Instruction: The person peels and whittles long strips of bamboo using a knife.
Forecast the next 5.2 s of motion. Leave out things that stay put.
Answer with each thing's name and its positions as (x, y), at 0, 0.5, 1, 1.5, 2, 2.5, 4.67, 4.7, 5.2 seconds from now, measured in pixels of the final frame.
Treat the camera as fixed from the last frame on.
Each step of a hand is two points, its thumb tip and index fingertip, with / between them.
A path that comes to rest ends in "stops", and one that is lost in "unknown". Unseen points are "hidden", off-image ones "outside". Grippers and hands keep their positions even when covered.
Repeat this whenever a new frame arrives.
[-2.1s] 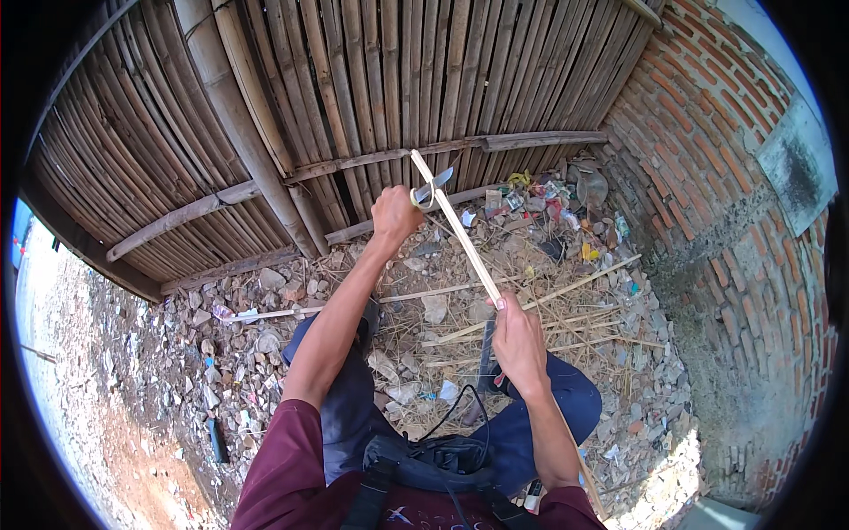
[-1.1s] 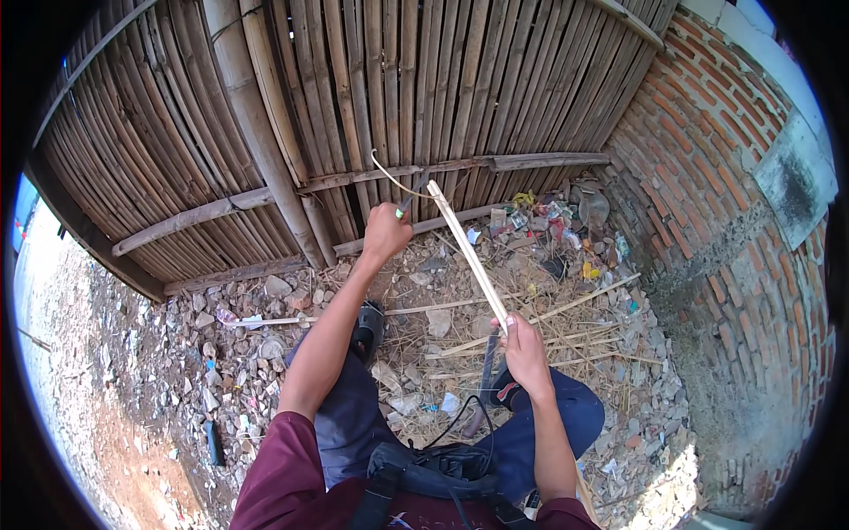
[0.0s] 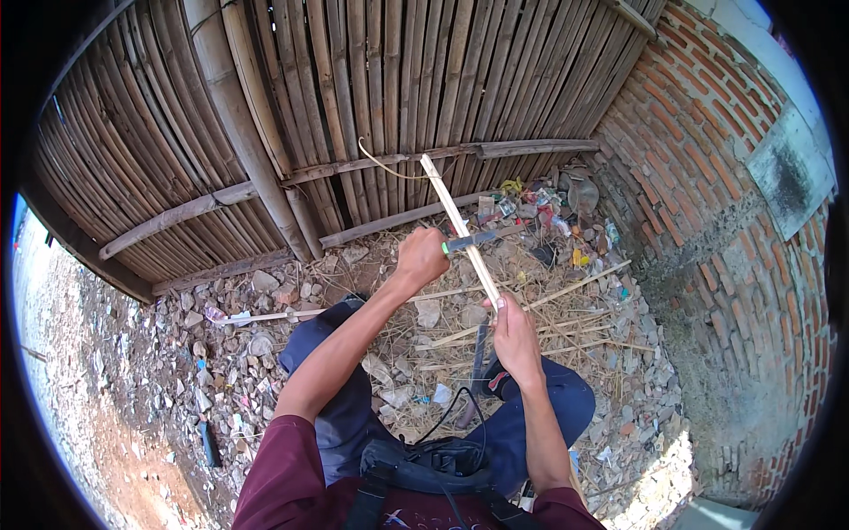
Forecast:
long pale bamboo strip: (504, 315) (508, 315) (502, 332) (508, 335) (505, 344) (547, 361) (536, 305) stops
green-handled knife: (456, 244) (459, 234) (423, 196) (435, 207) (450, 208) (384, 216) (481, 249) (481, 243) (489, 240)
left hand: (437, 256)/(440, 251) (439, 246)/(445, 237) (406, 217)/(402, 211) (415, 221)/(413, 217) (427, 219)/(423, 215) (379, 227)/(371, 221) (492, 268)/(471, 275) (493, 269)/(473, 275) (493, 257)/(492, 268)
right hand: (505, 300)/(492, 304) (507, 302)/(495, 305) (499, 321)/(493, 320) (506, 326)/(500, 325) (504, 336)/(494, 336) (552, 344)/(534, 345) (521, 267)/(506, 273) (520, 267)/(505, 273) (528, 266)/(511, 271)

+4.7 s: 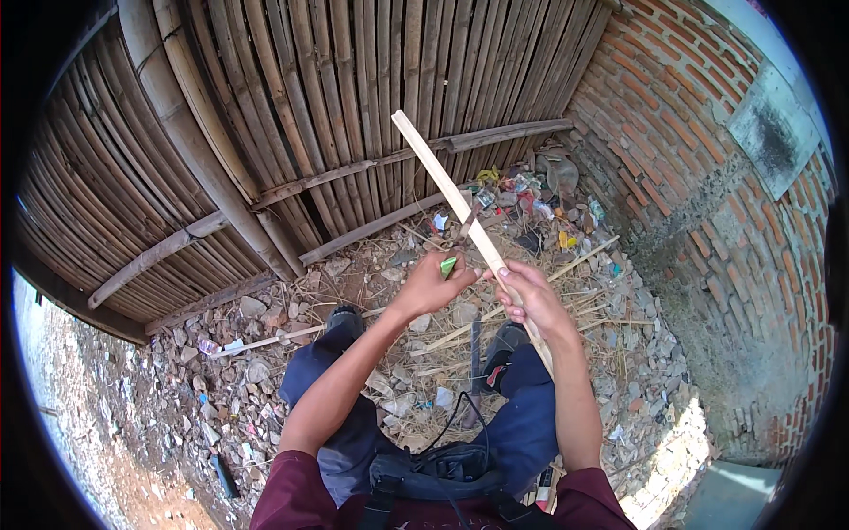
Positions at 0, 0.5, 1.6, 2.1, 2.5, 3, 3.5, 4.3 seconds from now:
long pale bamboo strip: (523, 307) (527, 308) (518, 310) (515, 311) (506, 304) (498, 341) (502, 332) (490, 322)
green-handled knife: (456, 248) (464, 244) (464, 256) (455, 254) (447, 246) (403, 181) (461, 241) (464, 242)
left hand: (473, 274)/(453, 283) (471, 262)/(471, 273) (471, 265)/(456, 274) (446, 258)/(445, 256) (430, 251)/(429, 244) (391, 202)/(393, 187) (438, 255)/(443, 241) (441, 252)/(443, 239)
right hand: (501, 270)/(486, 277) (509, 268)/(492, 274) (492, 282)/(484, 284) (493, 285)/(484, 289) (484, 277)/(478, 289) (486, 311)/(478, 317) (490, 287)/(480, 292) (473, 276)/(464, 285)

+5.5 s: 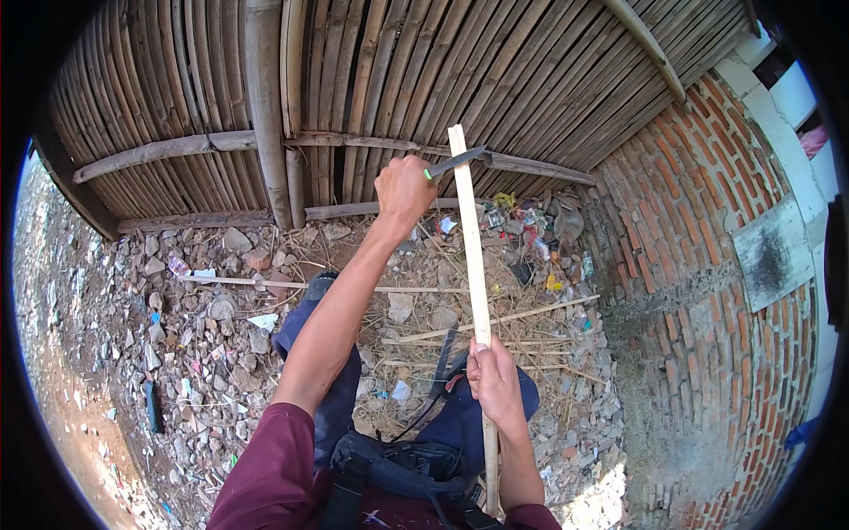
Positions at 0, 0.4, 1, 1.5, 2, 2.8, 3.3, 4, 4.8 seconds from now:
long pale bamboo strip: (486, 364) (473, 391) (512, 350) (507, 340) (505, 337) (474, 373) (482, 390) (509, 357) (512, 337)
green-handled knife: (443, 166) (429, 159) (459, 199) (484, 228) (493, 247) (450, 165) (448, 180) (476, 218) (497, 254)
left hand: (422, 186)/(424, 173) (410, 182)/(410, 175) (452, 218)/(445, 221) (461, 238)/(466, 238) (471, 255)/(475, 252) (435, 190)/(436, 185) (424, 192)/(422, 182) (455, 229)/(460, 226) (471, 254)/(473, 253)
right hand: (480, 347)/(468, 355) (468, 389)/(456, 395) (509, 331)/(496, 329) (506, 300)/(497, 309) (507, 299)/(492, 305) (472, 355)/(461, 363) (475, 386)/(465, 395) (508, 338)/(495, 328) (509, 307)/(497, 312)

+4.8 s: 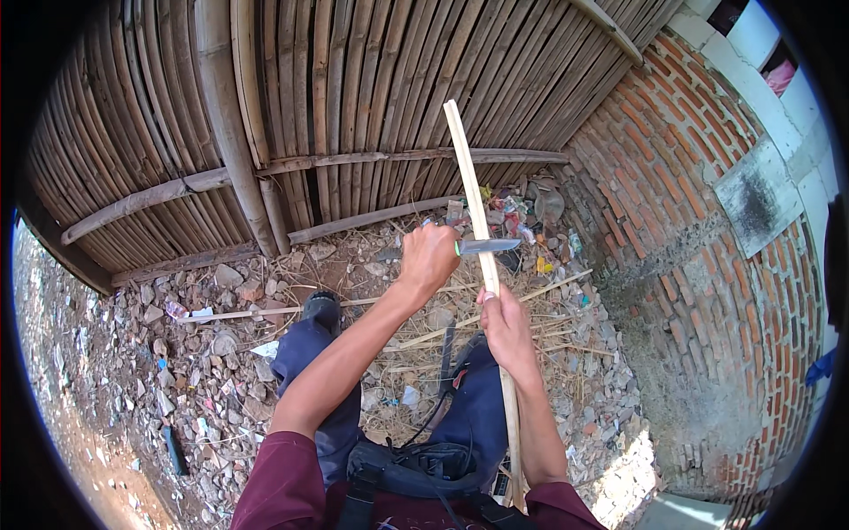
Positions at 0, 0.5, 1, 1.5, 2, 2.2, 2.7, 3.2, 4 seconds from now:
long pale bamboo strip: (499, 325) (497, 332) (478, 360) (476, 400) (509, 348) (492, 355) (500, 354) (531, 346) (517, 348)
green-handled knife: (472, 246) (471, 243) (440, 196) (365, 170) (421, 207) (432, 211) (415, 225) (417, 230) (476, 264)
left hand: (448, 251)/(450, 249) (447, 244)/(448, 243) (414, 209)/(418, 202) (358, 187)/(353, 183) (423, 228)/(421, 232) (422, 232)/(415, 230) (410, 242)/(398, 233) (407, 247)/(400, 235) (455, 270)/(461, 268)
right hand: (491, 296)/(481, 302) (489, 303)/(486, 305) (469, 343)/(466, 345) (472, 396)/(464, 399) (503, 342)/(493, 332) (485, 347)/(479, 343) (501, 348)/(499, 343) (525, 338)/(521, 334) (516, 325)/(499, 330)

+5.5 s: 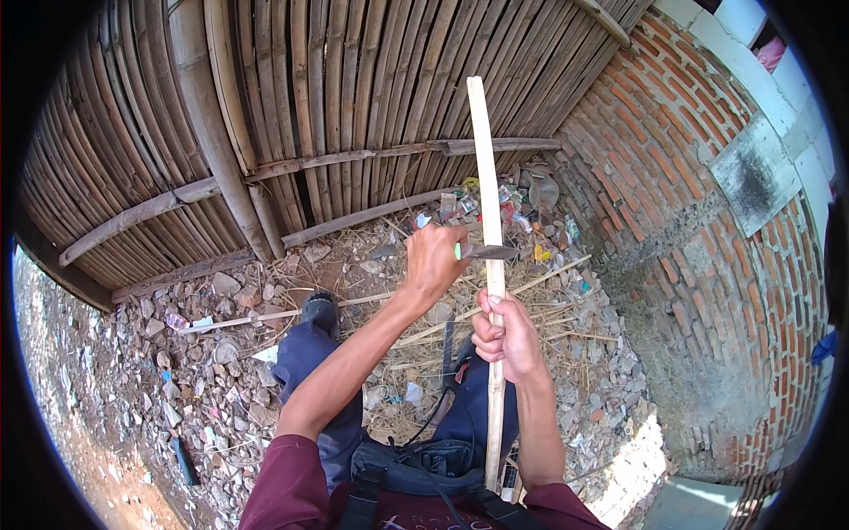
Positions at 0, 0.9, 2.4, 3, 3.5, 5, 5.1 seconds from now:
long pale bamboo strip: (497, 329) (492, 339) (493, 364) (492, 414) (538, 379) (521, 392) (521, 391)
green-handled knife: (472, 252) (463, 209) (470, 174) (427, 114) (496, 222) (498, 166) (499, 164)
left hand: (461, 253)/(459, 244) (450, 222)/(451, 220) (455, 183)/(451, 179) (412, 137)/(408, 135) (479, 232)/(477, 236) (466, 172)/(466, 165) (465, 164)/(467, 162)
right hand: (492, 297)/(487, 310) (487, 315)/(483, 327) (485, 342)/(481, 352) (489, 413)/(487, 424) (537, 347)/(532, 363) (513, 377)/(506, 388) (515, 375)/(509, 386)

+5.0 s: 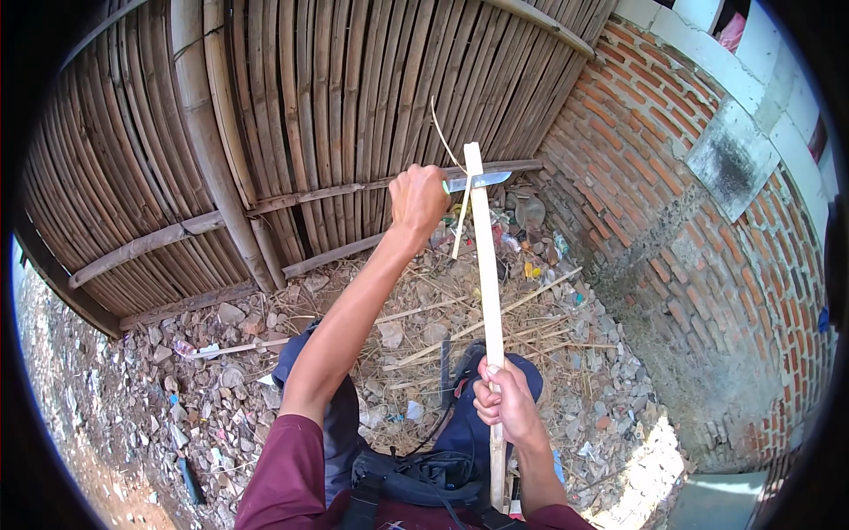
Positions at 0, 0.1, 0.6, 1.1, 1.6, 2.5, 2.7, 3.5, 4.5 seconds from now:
long pale bamboo strip: (496, 379) (497, 379) (476, 408) (535, 379) (531, 334) (466, 323) (460, 321) (455, 325) (441, 296)
green-handled knife: (463, 183) (465, 182) (376, 141) (394, 202) (414, 265) (413, 261) (414, 264) (522, 229) (552, 305)
left hand: (436, 191)/(436, 185) (435, 184)/(437, 183) (366, 165)/(360, 166) (326, 295)/(320, 289) (426, 265)/(428, 287) (448, 278)/(450, 284) (444, 278)/(441, 284) (440, 277)/(440, 278) (402, 342)/(392, 342)
right hand: (487, 365)/(483, 376) (490, 364)/(485, 374) (474, 413)/(475, 420) (528, 366)/(524, 376) (524, 309)/(514, 318) (459, 295)/(451, 296) (459, 277)/(463, 271) (522, 239)/(503, 248) (521, 325)/(537, 315)

